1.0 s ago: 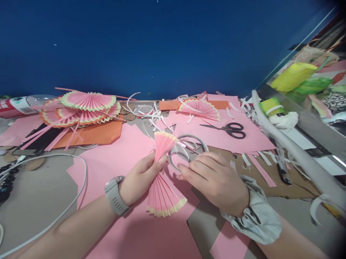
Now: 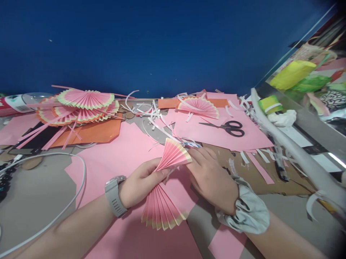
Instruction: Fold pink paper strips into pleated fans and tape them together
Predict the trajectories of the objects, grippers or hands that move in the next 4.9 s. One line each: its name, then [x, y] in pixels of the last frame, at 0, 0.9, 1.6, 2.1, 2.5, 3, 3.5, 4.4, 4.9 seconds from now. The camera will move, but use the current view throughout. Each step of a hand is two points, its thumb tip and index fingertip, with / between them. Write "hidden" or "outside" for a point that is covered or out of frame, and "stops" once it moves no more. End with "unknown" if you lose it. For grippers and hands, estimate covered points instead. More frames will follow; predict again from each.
pink pleated paper fan: [160, 196] [159, 186] [165, 188] [166, 191] stops
left hand: [169, 167]/[165, 179] [163, 154]/[164, 167] [168, 157]/[169, 172] [171, 160]/[172, 176] [170, 160]/[175, 177] [172, 161]/[181, 178] [171, 161]/[179, 178] [170, 161]/[172, 176] [169, 161]/[173, 180]
right hand: [187, 166]/[181, 167] [187, 167]/[186, 172] [178, 172]/[178, 176] [179, 171]/[179, 177] [178, 170]/[180, 176] [176, 170]/[179, 172] [176, 168]/[179, 172] [173, 169]/[179, 170] [173, 168]/[179, 171]

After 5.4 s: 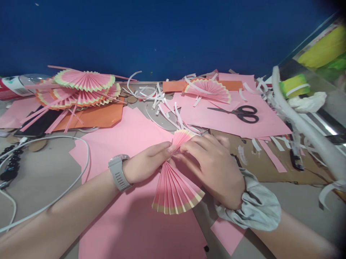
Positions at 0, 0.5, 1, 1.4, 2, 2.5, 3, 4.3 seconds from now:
pink pleated paper fan: [171, 178] [170, 179] [171, 182] [174, 180] [173, 175] [170, 177] [169, 187] [163, 177]
roll of double-sided tape: hidden hidden hidden hidden [188, 141] [187, 143] [185, 146] [186, 149]
left hand: [175, 145]/[177, 164] [175, 145]/[180, 163] [174, 160]/[174, 169] [176, 157]/[176, 168] [174, 143]/[175, 161] [175, 144]/[176, 163] [179, 151]/[177, 172] [169, 138]/[171, 154]
right hand: [179, 152]/[183, 155] [180, 151]/[185, 155] [181, 152]/[182, 155] [184, 152]/[183, 154] [185, 154]/[182, 157] [186, 155]/[181, 158] [185, 157]/[180, 159] [185, 162]/[179, 163]

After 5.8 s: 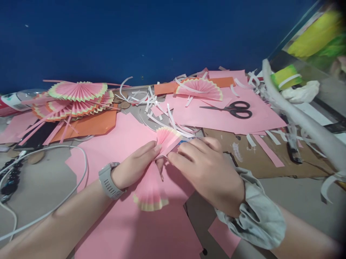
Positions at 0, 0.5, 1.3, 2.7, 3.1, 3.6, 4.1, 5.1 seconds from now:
pink pleated paper fan: [152, 176] [150, 194] [151, 182] [151, 190] [153, 192] [156, 190] [156, 193] [155, 196]
roll of double-sided tape: [183, 146] [185, 143] [175, 152] hidden hidden hidden hidden hidden
left hand: [161, 146]/[161, 162] [167, 153]/[167, 175] [159, 142]/[162, 159] [169, 152]/[168, 163] [168, 152]/[168, 165] [171, 161]/[178, 161] [172, 158]/[175, 167] [171, 161]/[173, 169]
right hand: [178, 158]/[174, 161] [175, 160]/[170, 160] [172, 166]/[167, 168] [174, 158]/[174, 161] [177, 157]/[177, 160] [182, 152]/[182, 155] [180, 155]/[179, 157] [182, 155]/[178, 155]

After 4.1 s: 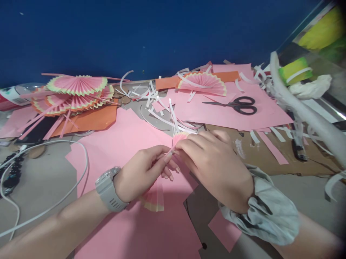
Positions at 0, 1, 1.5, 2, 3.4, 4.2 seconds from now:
pink pleated paper fan: [157, 189] [156, 191] [154, 184] [157, 180] [155, 192] [157, 194]
left hand: [173, 154]/[176, 162] [173, 157]/[175, 165] [161, 151]/[161, 159] [164, 150]/[163, 157] [174, 159]/[172, 166] [176, 162]/[172, 164]
right hand: [181, 150]/[181, 153] [184, 150]/[180, 150] [180, 154]/[174, 150] [176, 154]/[175, 152] [187, 144]/[182, 147] [182, 153]/[180, 156]

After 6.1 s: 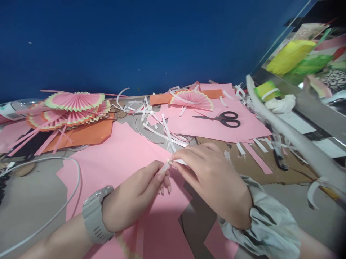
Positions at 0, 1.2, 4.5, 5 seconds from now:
pink pleated paper fan: [138, 229] [137, 223] [137, 214] [135, 214]
roll of double-sided tape: [181, 162] [171, 158] [169, 146] [169, 146]
left hand: [164, 171]/[168, 184] [161, 161]/[163, 175] [161, 163]/[165, 179] [161, 161]/[163, 183]
right hand: [178, 160]/[174, 163] [176, 161]/[163, 148] unknown

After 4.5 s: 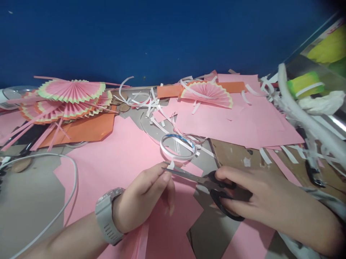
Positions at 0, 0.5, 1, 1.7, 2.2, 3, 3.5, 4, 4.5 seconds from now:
pink pleated paper fan: [139, 237] [137, 238] [138, 236] [137, 237] [137, 237] [136, 243] [132, 253] [127, 254] [123, 257]
roll of double-sided tape: [178, 147] [178, 147] [178, 147] [178, 147] [178, 147] [178, 147] [178, 147] [178, 147] [197, 161]
black-handled scissors: hidden hidden [205, 183] [204, 182] [205, 182] [214, 179] [238, 129] [204, 125] [204, 125]
left hand: [170, 170]/[173, 191] [169, 169]/[172, 197] [168, 170]/[170, 199] [167, 169]/[169, 199] [168, 169]/[168, 197] [169, 168]/[184, 163] [168, 172]/[177, 182] [167, 173]/[177, 182] [163, 170]/[170, 184]

